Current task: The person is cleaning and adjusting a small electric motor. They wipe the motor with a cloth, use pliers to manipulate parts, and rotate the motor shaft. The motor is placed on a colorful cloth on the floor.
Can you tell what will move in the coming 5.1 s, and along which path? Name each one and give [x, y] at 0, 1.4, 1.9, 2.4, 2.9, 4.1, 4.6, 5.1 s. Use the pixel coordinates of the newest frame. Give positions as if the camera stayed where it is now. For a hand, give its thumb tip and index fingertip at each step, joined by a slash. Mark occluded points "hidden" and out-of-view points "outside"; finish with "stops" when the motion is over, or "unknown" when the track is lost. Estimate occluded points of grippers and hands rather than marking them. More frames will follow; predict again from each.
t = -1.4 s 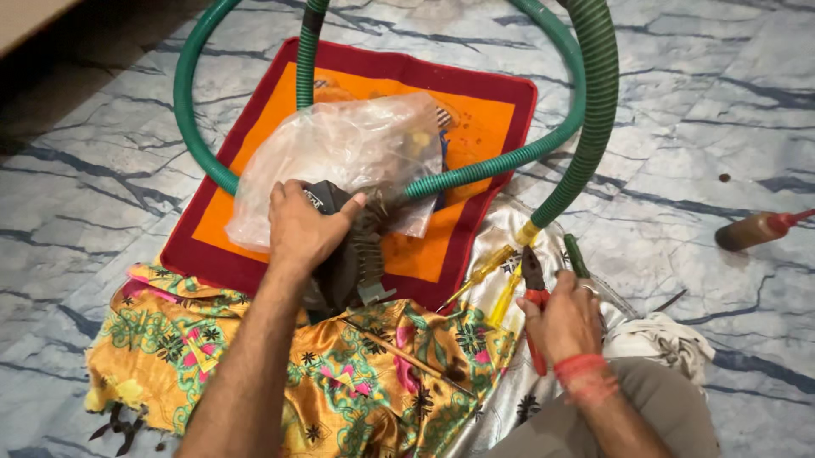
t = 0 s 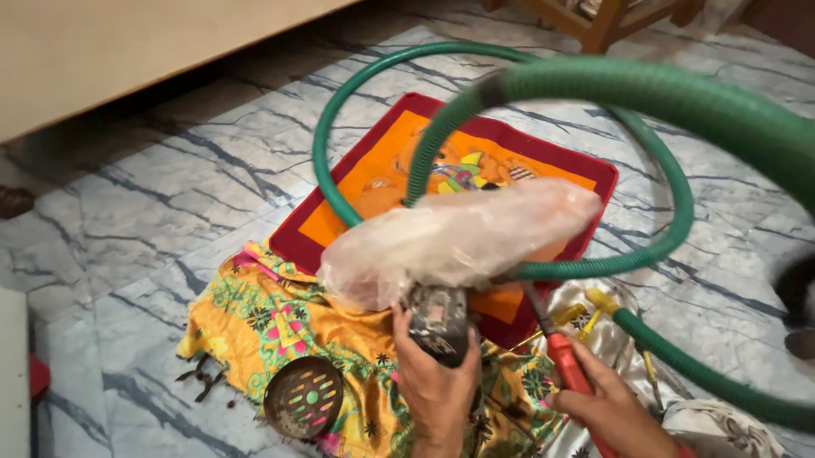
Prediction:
small dark electric motor with plastic wrap: [438, 324] [442, 338] [437, 337] [446, 341] stops
red-handled pliers: [563, 352] [490, 330] [483, 317] [505, 326] [492, 352] [495, 368] [566, 399] [579, 416]
thick green ribbed hose with black tape: [611, 83] [572, 158] stops
left hand: [473, 331]/[401, 310] [470, 369]/[392, 315] [465, 369]/[381, 317] [432, 372]/[402, 317] [417, 368]/[402, 315] [406, 352]/[406, 314] [465, 446]/[430, 380] [485, 447]/[438, 377]
right hand: [552, 395]/[557, 334] [521, 355]/[466, 302] [512, 340]/[459, 294] [527, 361]/[479, 291] [516, 373]/[466, 325] [515, 396]/[466, 335] outside/[561, 373] outside/[575, 393]

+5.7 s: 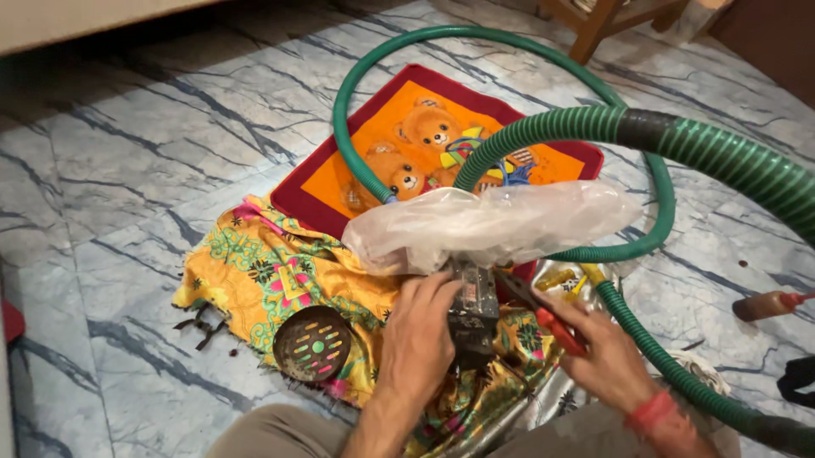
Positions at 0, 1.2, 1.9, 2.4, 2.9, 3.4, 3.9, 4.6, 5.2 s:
red-handled pliers: [546, 317] [530, 295] [519, 305] [578, 331] [597, 326] [576, 330] [570, 324] stops
left hand: [438, 314]/[455, 280] [426, 266]/[459, 231] [423, 266]/[457, 233] [450, 269]/[454, 253] [438, 274]/[433, 261] [451, 300]/[410, 283] [408, 273]/[393, 282] [386, 278]/[401, 297] [406, 294]/[419, 323]
right hand: [564, 347]/[542, 296] [550, 313]/[512, 270] [527, 316]/[503, 277] [569, 376]/[576, 321] [571, 327]/[617, 314] [551, 342]/[584, 322] [520, 329]/[531, 312] [631, 292]/[576, 283] [498, 257]/[493, 254]

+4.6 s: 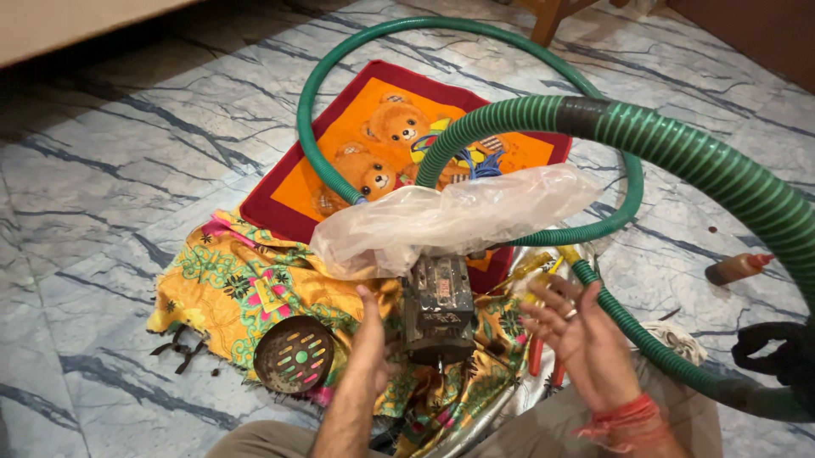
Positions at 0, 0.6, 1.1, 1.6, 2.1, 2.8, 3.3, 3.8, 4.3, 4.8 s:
small dark electric motor with plastic wrap: [438, 305] [438, 303] [439, 307] [445, 311] [446, 313] [463, 311] [484, 311] [460, 271] [446, 263] [437, 260]
thick green ribbed hose with black tape: [582, 117] [582, 117] [582, 117] [612, 124] [603, 126] [607, 116] [543, 127] [509, 87] [512, 77] [569, 96]
left hand: [359, 292]/[379, 307] [384, 304]/[400, 332] [400, 279]/[409, 285] [403, 302]/[406, 273] [388, 327]/[395, 337] [405, 312]/[420, 332] [404, 307]/[403, 333] [393, 279]/[407, 291] [391, 275]/[401, 280] [393, 274]/[404, 287]
right hand: [598, 285]/[547, 279] [468, 260]/[466, 256] [456, 255]/[461, 254] [451, 256]/[451, 247] [453, 254]/[454, 250] [463, 254]/[453, 251] [494, 258]/[489, 250] [460, 220]/[457, 213] [445, 212]/[440, 207] [446, 210]/[433, 216]

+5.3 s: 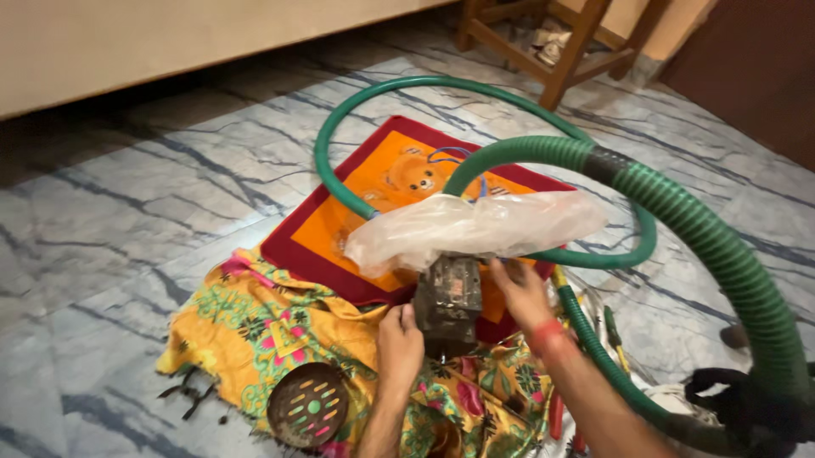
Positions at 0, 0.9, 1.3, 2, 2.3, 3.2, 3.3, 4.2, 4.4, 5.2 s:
off-white rag: [671, 401] [671, 401] [671, 401] [671, 401] [671, 401] [704, 379] [667, 375] [535, 363] [503, 268] [442, 263]
left hand: [407, 303]/[412, 305] [429, 303]/[419, 301] [425, 299]/[414, 300] [439, 320]/[409, 305] [469, 349]/[436, 323] [317, 356]/[356, 328] [323, 358]/[363, 331] [517, 359]/[516, 337] [426, 308]/[420, 282] [411, 310]/[418, 286]
right hand: [492, 264]/[506, 254] [456, 318]/[448, 292] [492, 349]/[499, 307] [632, 392]/[624, 353] [621, 386]/[620, 341] [675, 391]/[697, 380] [659, 383]/[689, 370] [569, 361]/[574, 324] [496, 270]/[521, 238] [419, 296]/[442, 259]

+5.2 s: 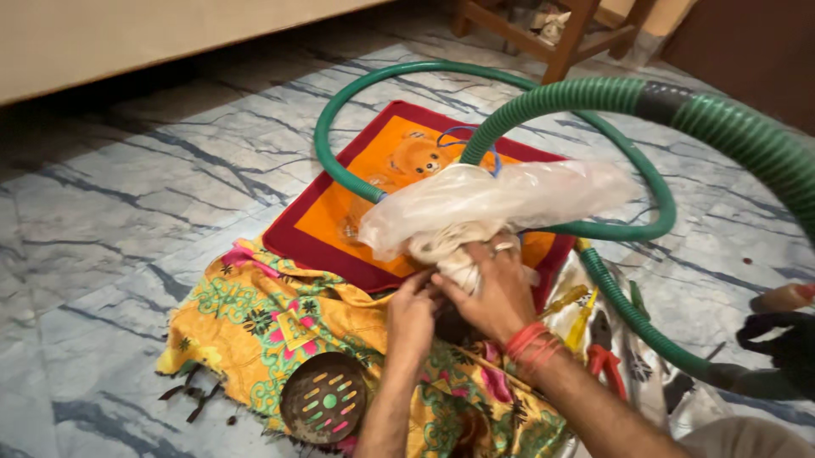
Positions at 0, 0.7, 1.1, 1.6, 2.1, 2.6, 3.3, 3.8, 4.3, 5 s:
small dark electric motor with plastic wrap: [458, 286] [469, 287] [466, 282] [466, 280] [469, 285] [463, 283] [469, 291] [472, 288] [473, 286] [483, 273]
off-white rag: [461, 251] [509, 287] [491, 286] [494, 268] [487, 258] [482, 263] [478, 274] [484, 263] [483, 266] [498, 298]
left hand: [435, 295]/[440, 272] [459, 282]/[448, 278] [462, 281]/[452, 278] [462, 280]/[454, 277] [454, 273]/[448, 270] [453, 274]/[445, 265] [453, 273]/[445, 267] [456, 273]/[446, 267] [460, 274]/[447, 267] [553, 328]/[503, 250]
right hand: [445, 279]/[468, 241] [503, 283]/[505, 274] [499, 297]/[507, 273] [511, 272]/[509, 261] [469, 270]/[483, 246] [459, 268]/[481, 237] [469, 280]/[489, 239] [465, 282]/[480, 250] [474, 302]/[476, 267] [538, 262]/[497, 249]

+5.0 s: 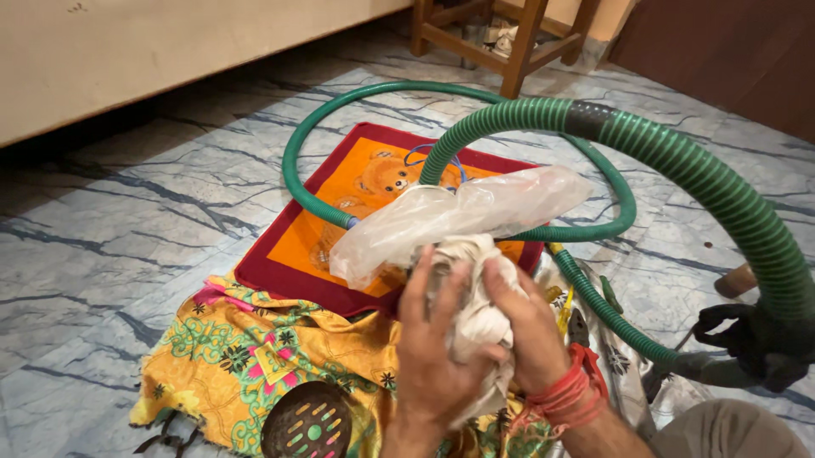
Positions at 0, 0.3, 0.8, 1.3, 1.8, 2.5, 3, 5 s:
off-white rag: [474, 305] [417, 316] [410, 311] [419, 316] [422, 329] [383, 317] [329, 306] [590, 313]
thick green ribbed hose with black tape: [587, 120] [587, 120] [587, 120] [587, 120] [587, 120] [587, 120] [609, 107] [584, 97]
left hand: [507, 339]/[454, 266] [412, 286]/[389, 262] [392, 283]/[376, 270] [407, 288]/[403, 278] [410, 295]/[407, 287] [345, 285]/[363, 289] [281, 291]/[301, 274] [399, 292]/[396, 262]
right hand: [493, 274]/[456, 263] [462, 284]/[403, 282] [449, 285]/[471, 270] [444, 276]/[462, 285] [428, 298]/[464, 286] [456, 293]/[467, 275] [726, 286]/[708, 298] [613, 349]/[610, 304]

